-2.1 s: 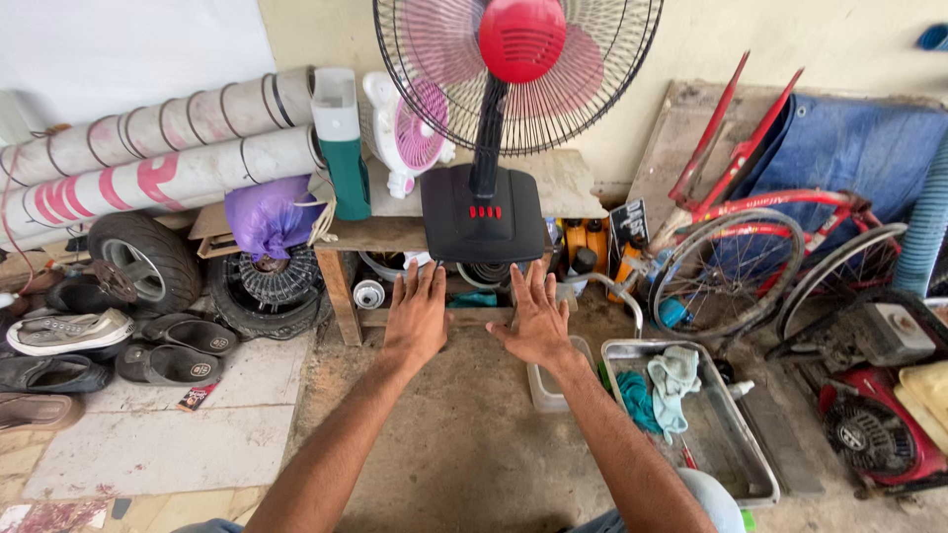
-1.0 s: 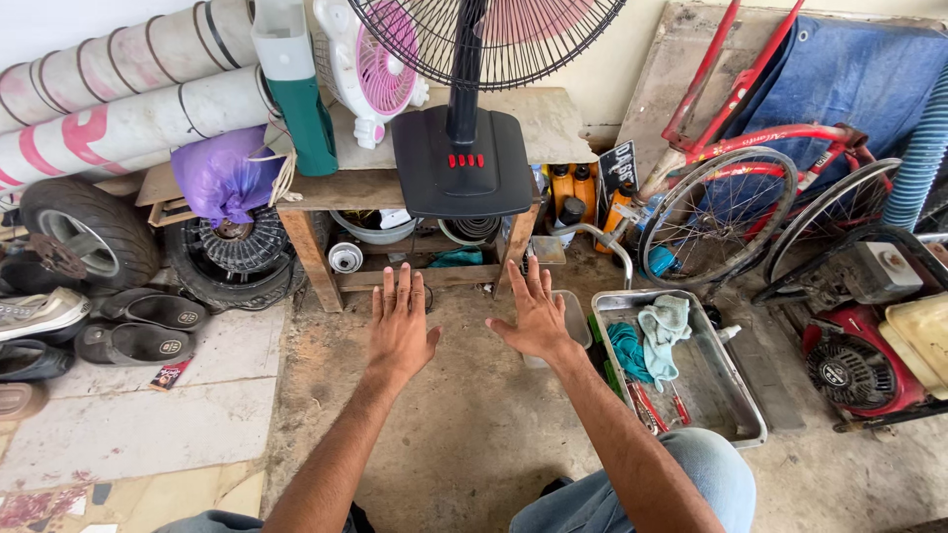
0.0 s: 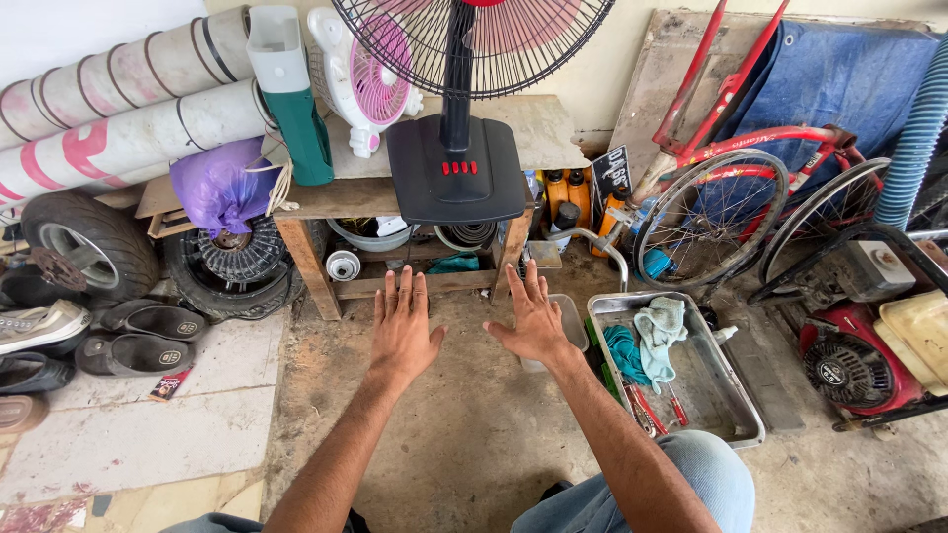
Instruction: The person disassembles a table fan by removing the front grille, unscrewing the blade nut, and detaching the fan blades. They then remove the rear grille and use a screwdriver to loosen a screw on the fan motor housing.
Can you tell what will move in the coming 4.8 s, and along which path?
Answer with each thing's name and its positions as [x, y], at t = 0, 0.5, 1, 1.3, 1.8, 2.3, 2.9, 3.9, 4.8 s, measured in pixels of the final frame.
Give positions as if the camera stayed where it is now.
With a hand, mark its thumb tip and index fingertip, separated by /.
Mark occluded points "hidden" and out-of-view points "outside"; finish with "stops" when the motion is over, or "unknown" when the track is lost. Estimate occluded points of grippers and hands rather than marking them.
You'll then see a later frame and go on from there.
black table fan: [455, 116] [455, 116] [455, 116] [455, 116] outside outside outside [461, 276] [443, 285]
front wire grille with red cap: [477, 12] [477, 12] [477, 12] [477, 12] outside outside outside [490, 175] [460, 258]
pink fan blades: [496, 21] [496, 21] [496, 21] [496, 21] outside outside outside [489, 139] [452, 208]
left hand: [441, 329]/[417, 275] [436, 276]/[404, 236] [427, 178]/[359, 130] [417, 96]/[314, 70] [411, 30]/[348, 12] [410, 25]/outside [401, 27]/outside [400, 242]/[353, 195] [400, 289]/[360, 239]
right hand: [489, 329]/[509, 266] [497, 277]/[540, 217] [545, 155]/[574, 143] [567, 76]/[589, 99] [585, 22]/[581, 27] [575, 26]/[578, 13] [606, 41]/[603, 29] [570, 233]/[572, 208] [519, 283]/[521, 252]

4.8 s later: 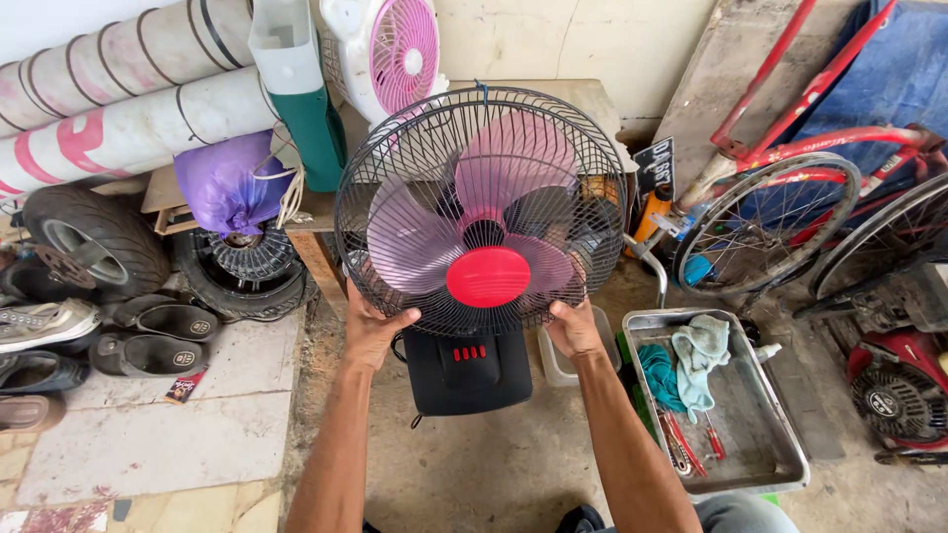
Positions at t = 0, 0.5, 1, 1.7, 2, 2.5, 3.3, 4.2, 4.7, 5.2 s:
black table fan: [471, 318] [464, 328] [463, 339] [461, 350] [467, 364] [476, 378] [482, 415] stops
front wire grille with red cap: [487, 275] [478, 288] [477, 300] [474, 315] [488, 334] [498, 352] [508, 384] [508, 384] [503, 378] [487, 384]
pink fan blades: [483, 230] [474, 240] [474, 250] [471, 265] [485, 284] [494, 305] [503, 328] stops
left hand: [421, 313]/[375, 253] [413, 327]/[371, 264] [406, 326]/[358, 271] [405, 332]/[357, 287] [410, 356]/[366, 293] [423, 376]/[383, 314] [455, 316]/[376, 251] [521, 293]/[476, 246] [507, 344]/[443, 241] [484, 343]/[405, 243]
right hand: [553, 305]/[555, 266] [551, 313]/[555, 273] [572, 305]/[563, 271] [569, 321]/[567, 284] [578, 330]/[573, 294] [581, 348]/[581, 313] [605, 285]/[638, 240] [536, 341]/[561, 247] [532, 340]/[568, 240] [520, 338]/[580, 252]

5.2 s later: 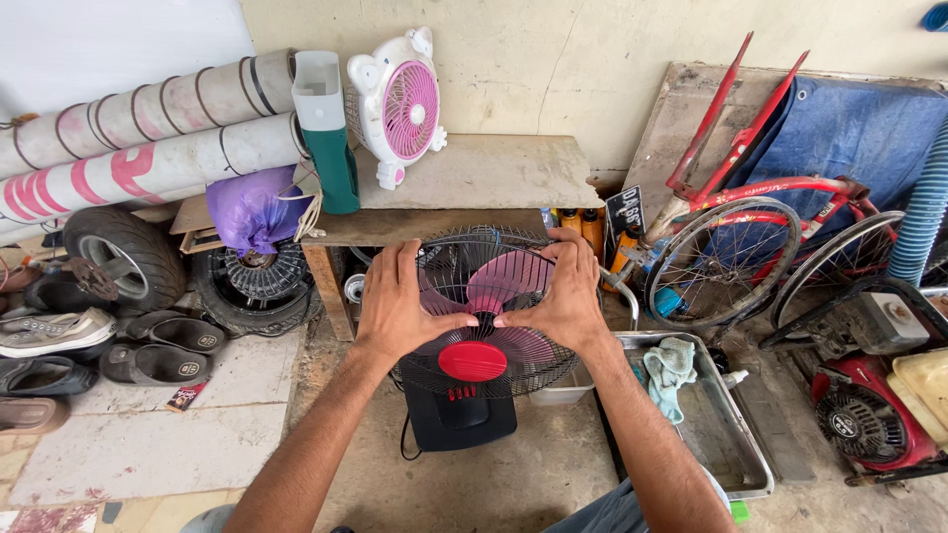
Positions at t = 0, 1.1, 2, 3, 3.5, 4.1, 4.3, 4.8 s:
right hand: [501, 322]/[548, 251] [508, 228]/[509, 233] [508, 226]/[507, 223] [498, 226]/[503, 223] [520, 242]/[501, 225] [509, 237]/[485, 230] [507, 236]/[497, 229] [513, 228]/[523, 233]

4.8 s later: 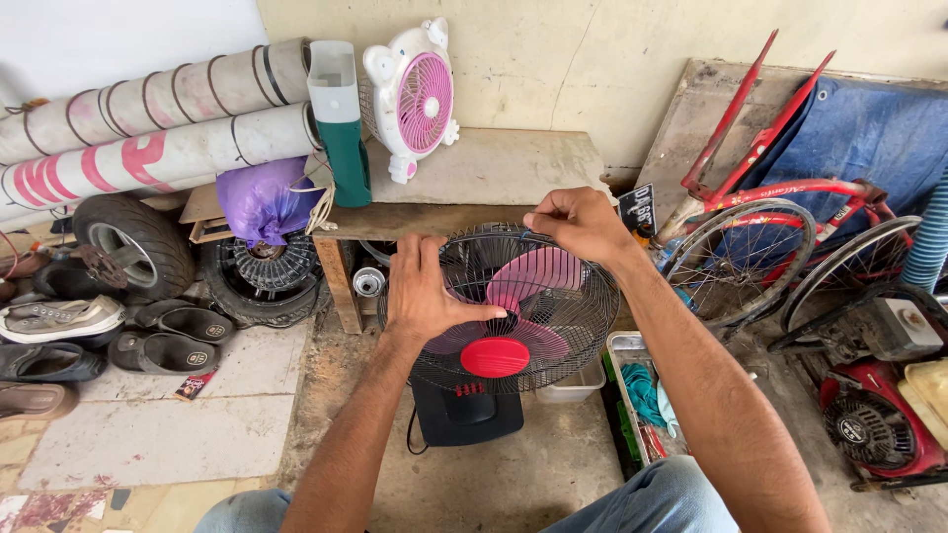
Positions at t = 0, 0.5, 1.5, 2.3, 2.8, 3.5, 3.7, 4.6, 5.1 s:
black table fan: [468, 382] [469, 382] [471, 383] [469, 383] [470, 385] [471, 386] [459, 359] stops
front wire grille with red cap: [495, 354] [493, 354] [497, 354] [499, 352] [496, 356] [507, 366] [521, 375] [583, 372] [553, 373]
left hand: [499, 316]/[441, 241] [497, 314]/[435, 239] [498, 312]/[438, 236] [503, 312]/[441, 240] [503, 311]/[441, 241] [491, 312]/[409, 267] [498, 321]/[435, 299] [606, 384]/[559, 352] [594, 380]/[549, 350]
right hand: [530, 223]/[540, 228] [533, 220]/[536, 225] [609, 219]/[607, 225] [635, 294]/[628, 299] [608, 337]/[601, 336] [608, 336]/[599, 332] [605, 338]/[599, 339] [653, 362]/[650, 367] [623, 339]/[612, 357]

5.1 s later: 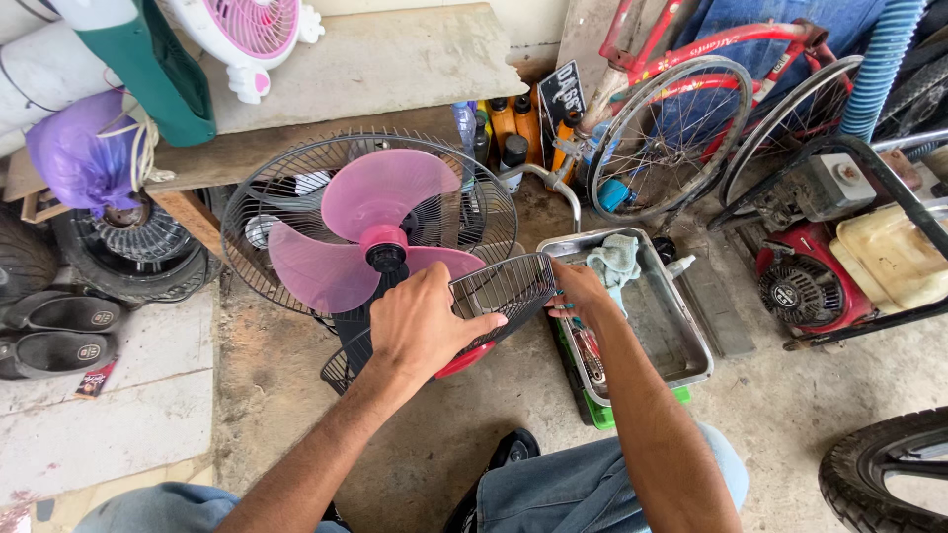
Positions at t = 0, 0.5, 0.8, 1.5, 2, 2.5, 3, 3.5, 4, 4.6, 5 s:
front wire grille with red cap: [462, 318] [501, 323] [563, 324] [616, 276] [615, 275] [613, 284] stops
left hand: [499, 325]/[444, 300] [493, 364]/[426, 344] [540, 386]/[495, 346] [548, 326]/[570, 318] [548, 325]/[556, 323] [547, 317]/[563, 309] [583, 304]/[590, 270] [484, 294]/[474, 271] [359, 299]/[339, 260] [345, 278]/[342, 239] [352, 272]/[356, 238]
right hand: [549, 257]/[542, 277] [582, 265]/[564, 293] [655, 273]/[643, 281] [713, 309]/[724, 278] [688, 333]/[710, 306] [687, 329]/[721, 321] [656, 279]/[687, 250] [519, 245]/[541, 204] [388, 266]/[401, 280] [366, 266]/[404, 258] [368, 273]/[398, 259]

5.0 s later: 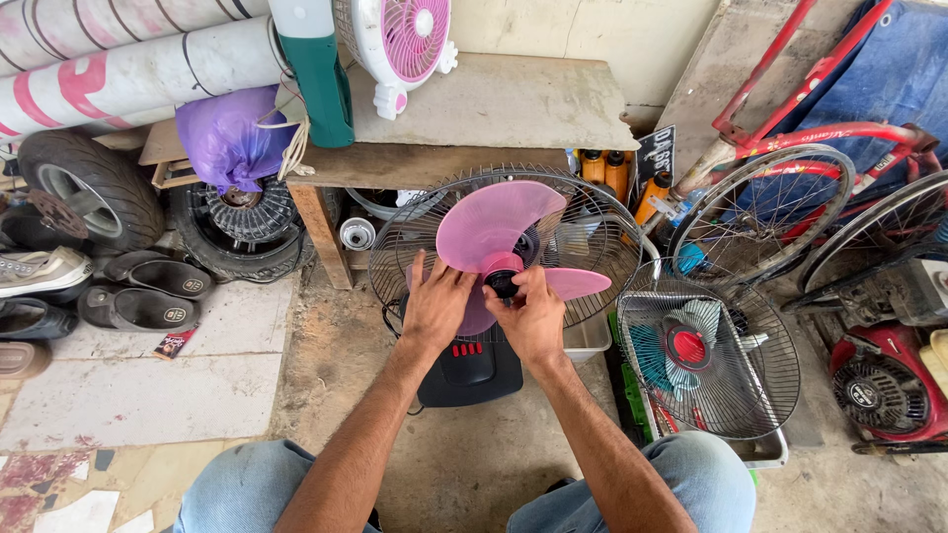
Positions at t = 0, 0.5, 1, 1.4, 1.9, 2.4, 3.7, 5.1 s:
left hand: [463, 289]/[474, 258] [458, 290]/[472, 267] [455, 290]/[472, 262] [460, 293]/[475, 271] [462, 297]/[476, 272] [466, 262]/[463, 245] [462, 258]/[468, 251] [450, 282]/[454, 276]
right hand: [487, 293]/[517, 285] [489, 289]/[505, 280] [494, 286]/[526, 293] [501, 288]/[515, 313] [526, 281]/[498, 314] [485, 293]/[529, 286] [491, 292]/[526, 297] [512, 281]/[518, 308]

